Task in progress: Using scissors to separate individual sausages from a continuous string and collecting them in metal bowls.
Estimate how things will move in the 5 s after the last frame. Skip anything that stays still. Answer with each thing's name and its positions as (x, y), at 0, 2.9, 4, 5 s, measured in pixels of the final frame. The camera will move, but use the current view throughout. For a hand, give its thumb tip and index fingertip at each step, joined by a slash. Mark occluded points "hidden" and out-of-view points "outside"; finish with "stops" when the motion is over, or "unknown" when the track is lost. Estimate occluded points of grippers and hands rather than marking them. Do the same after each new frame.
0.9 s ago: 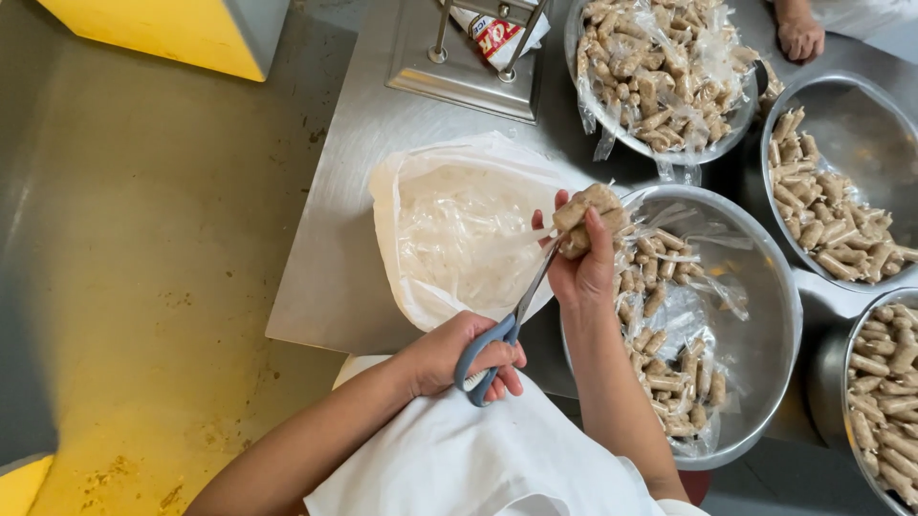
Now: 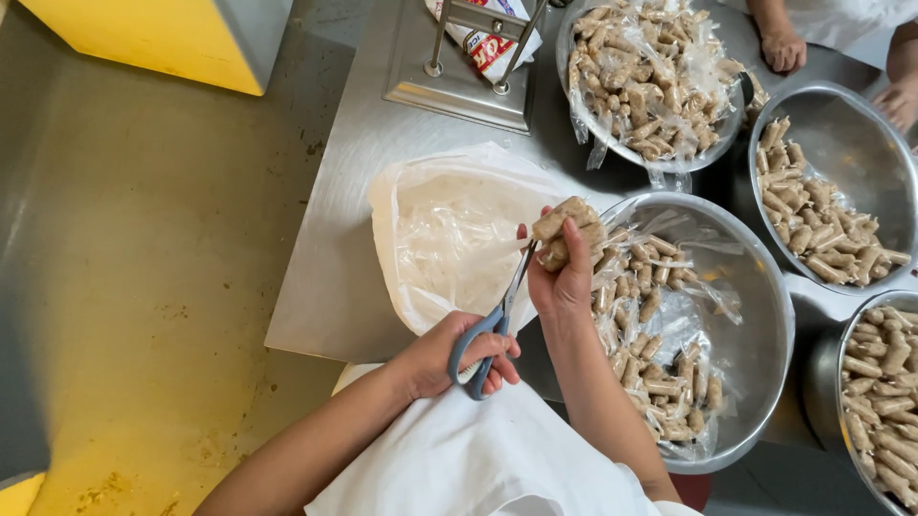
blue-handled scissors: (499, 315) (489, 325) (542, 310) (541, 279)
bunch of small sausages: (568, 232) outside hidden hidden
bunch of small sausages: hidden hidden (640, 332) (703, 263)
left hand: (514, 340)/(514, 354) (506, 350)/(501, 360) (553, 335)/(553, 343) (558, 305)/(553, 310)
right hand: (571, 214)/(566, 211) outside (630, 344)/(640, 346) (683, 274)/(716, 269)

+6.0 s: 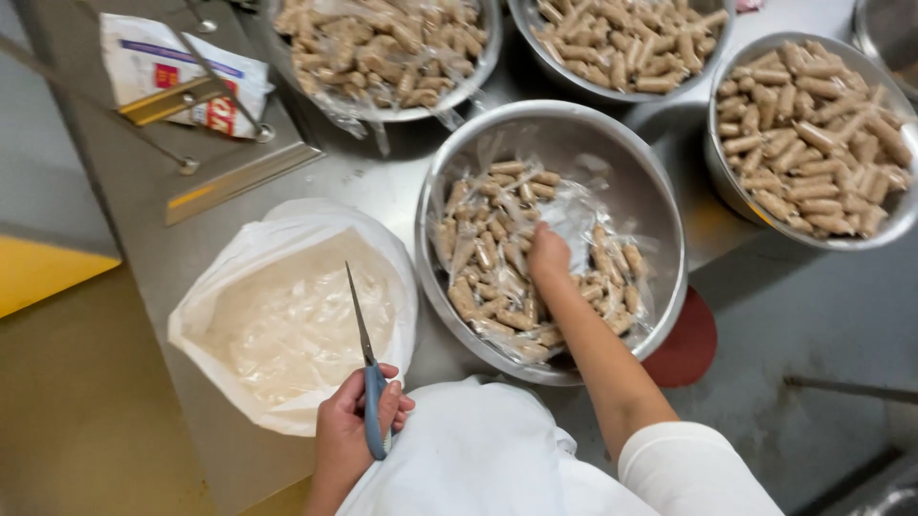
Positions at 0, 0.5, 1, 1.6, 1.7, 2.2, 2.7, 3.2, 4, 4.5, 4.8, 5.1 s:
blue-handled scissors: (369, 361) (366, 393) (336, 414) (314, 427) (324, 430) (325, 418) (325, 424) (288, 463) (339, 411) (331, 416) stops
bunch of small sausages: (532, 244) (420, 261) (355, 322) (354, 309) (354, 306) (359, 327) (364, 330) (307, 271) (338, 281) (339, 284) (323, 297) (329, 293)
left hand: (396, 384)/(398, 378) (370, 433)/(366, 437) (350, 461)/(337, 458) (328, 470)/(326, 473) (334, 475)/(330, 472) (339, 461)/(330, 462) (333, 469)/(332, 464) (301, 511)/(333, 498) (361, 439)/(379, 437) (352, 443)/(367, 441) stops
right hand: (542, 245)/(542, 232) (412, 298)/(401, 257) (370, 354)/(342, 321) (374, 328)/(349, 302) (374, 322)/(348, 296) (380, 340)/(355, 321) (385, 330)/(365, 321) (300, 284)/(297, 274) (318, 281)/(324, 265) (315, 289)/(329, 271) (299, 299)/(325, 296) (306, 298)/(328, 289)

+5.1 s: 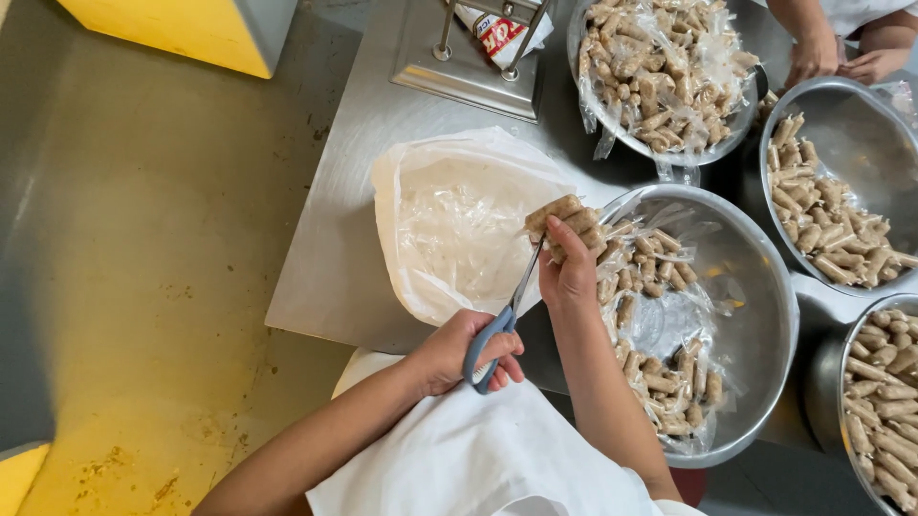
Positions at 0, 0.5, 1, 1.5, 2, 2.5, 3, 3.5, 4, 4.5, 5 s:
blue-handled scissors: (511, 308) (504, 306) (501, 307) (501, 313) (499, 310) (452, 290) (452, 271) (563, 287) (588, 299) (562, 295) (550, 287)
bunch of small sausages: (565, 226) (579, 220) (572, 226) (574, 221) (580, 216) (543, 214) (680, 289) outside hidden hidden hidden
bunch of small sausages: hidden hidden hidden hidden hidden hidden hidden hidden (684, 274) (626, 314) (705, 274)
left hand: (521, 340)/(520, 350) (514, 328)/(510, 345) (510, 334)/(510, 346) (503, 336)/(502, 349) (500, 343)/(501, 354) (458, 316)/(457, 332) (460, 301)/(464, 308) (572, 314)/(566, 319) (602, 320)/(596, 324) (575, 323)/(573, 325) (565, 312)/(562, 315)
right hand: (546, 217)/(564, 224) (561, 210)/(579, 222) (558, 213)/(575, 215) (575, 203)/(572, 218) (586, 210)/(586, 207) (541, 211)/(549, 206) (681, 291)/(675, 274) outside (678, 277)/(688, 274) (622, 316)/(631, 316) (704, 279)/(708, 267)

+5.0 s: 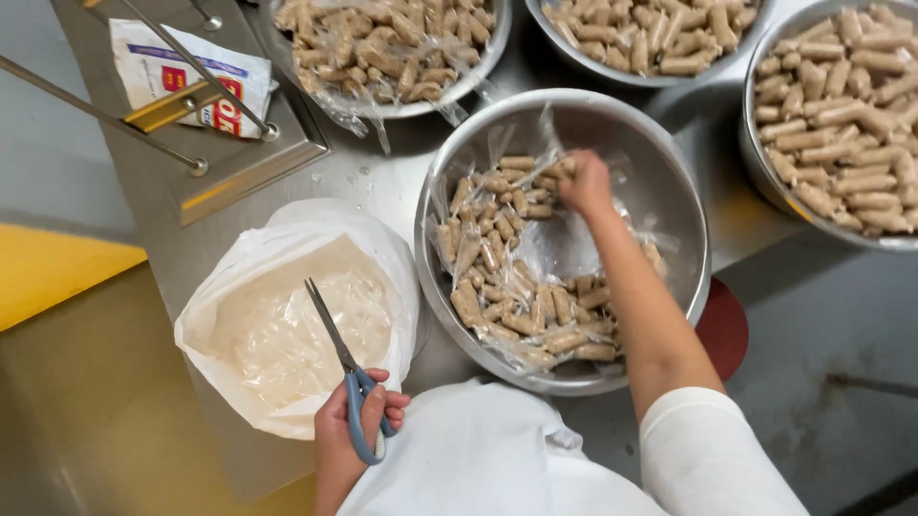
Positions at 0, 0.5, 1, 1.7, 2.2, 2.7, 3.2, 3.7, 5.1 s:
blue-handled scissors: (351, 371) (355, 354) (338, 368) (355, 409) (318, 423) (312, 433) (302, 441) (294, 449) (303, 433)
bunch of small sausages: (564, 172) (599, 179) (537, 241) (406, 304) (348, 328) (347, 321) (350, 319) (336, 335) (332, 335)
left hand: (380, 384)/(389, 379) (384, 366)/(392, 363) (367, 381)/(372, 374) (364, 452)/(353, 446) (334, 463)/(329, 464) (325, 473)/(329, 475) (317, 478)/(321, 484) (308, 487)/(317, 487) (320, 468)/(323, 471)
right hand: (566, 178)/(562, 163) (587, 194)/(611, 161) (547, 257)/(549, 223) (408, 339)/(371, 274) (355, 358)/(315, 297) (362, 328)/(314, 282) (370, 317)/(318, 280) (360, 319)/(299, 298) (353, 322)/(298, 303)

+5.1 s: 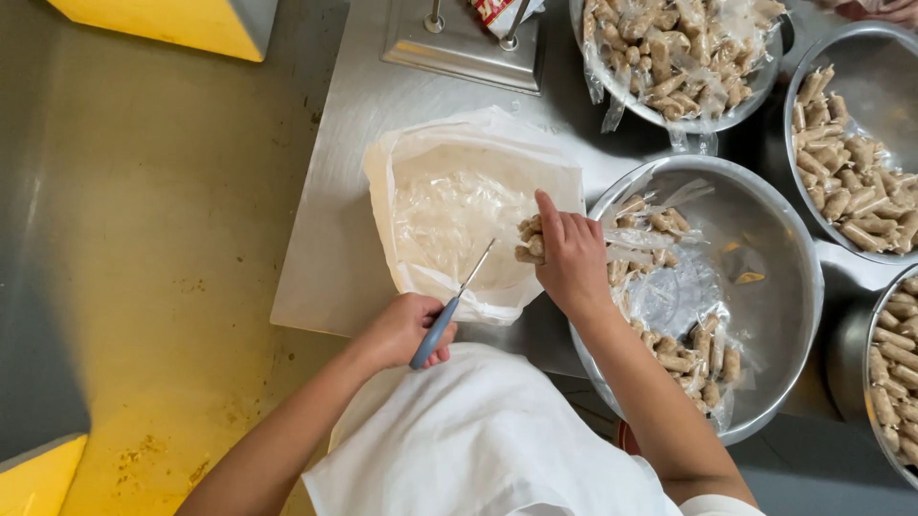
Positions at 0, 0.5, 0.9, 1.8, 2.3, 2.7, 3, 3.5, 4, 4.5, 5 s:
blue-handled scissors: (456, 300) (452, 302) (449, 303) (523, 314) (517, 304) (510, 308) (510, 302) (491, 304) (461, 297) (572, 316) (622, 333)
bunch of small sausages: (532, 239) (523, 241) (523, 265) (599, 200) (590, 209) (593, 209) (587, 216) (564, 224) (569, 234) (754, 323) (682, 233)
left hand: (458, 337)/(449, 341) (448, 347)/(445, 346) (450, 336)/(448, 344) (532, 344)/(534, 362) (526, 335)/(526, 349) (518, 335)/(520, 352) (523, 330)/(526, 344) (502, 337)/(508, 347) (471, 321)/(476, 336) (578, 340)/(571, 356) (639, 353)/(631, 359)
right hand: (548, 242)/(542, 195) (541, 241)/(527, 196) (543, 271)/(510, 223) (587, 191)/(593, 179) (583, 197)/(583, 185) (588, 196)/(587, 189) (585, 200)/(580, 198) (552, 209)/(562, 214) (563, 226)/(567, 215) (757, 312)/(753, 312) (681, 230)/(677, 227)

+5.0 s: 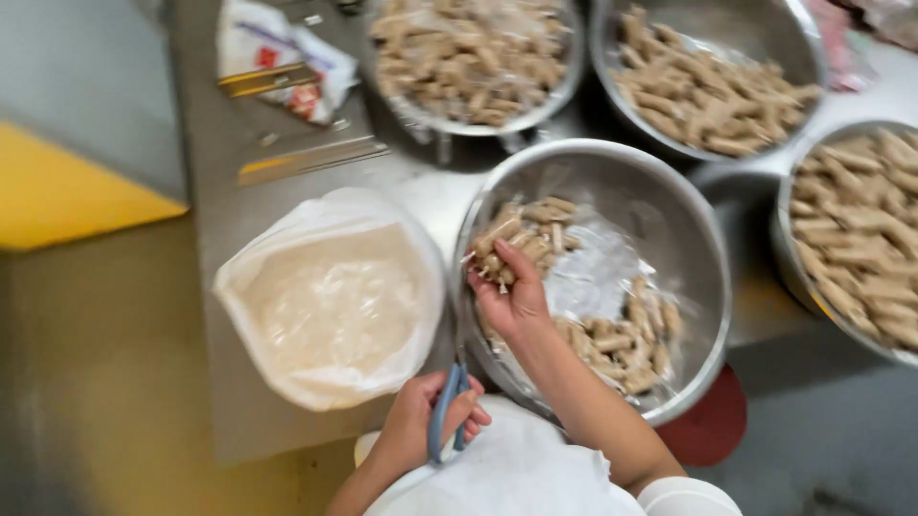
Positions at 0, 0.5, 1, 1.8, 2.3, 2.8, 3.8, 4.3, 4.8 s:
blue-handled scissors: (458, 376) (365, 394) (367, 400) (485, 347) (480, 342) (492, 339) (497, 340) (489, 339) (482, 347)
bunch of small sausages: (502, 247) (394, 298) (445, 291) hidden hidden hidden hidden hidden hidden
bunch of small sausages: hidden hidden hidden hidden (611, 325) (594, 327) (618, 301) (623, 293) (621, 292)
left hand: (477, 390)/(478, 397) (383, 404)/(396, 422) (388, 411)/(400, 421) (499, 361)/(506, 374) (498, 356)/(506, 367) (509, 350)/(515, 361) (515, 354)/(521, 365) (510, 354)/(514, 361) (503, 359)/(503, 364)
right hand: (497, 245)/(496, 243) (374, 305)/(399, 278) (437, 288)/(453, 264) (715, 258)/(719, 246) (631, 350)/(619, 345) (599, 339)/(601, 328) (643, 315)/(625, 294) (619, 303)/(608, 297) (620, 304)/(628, 287)

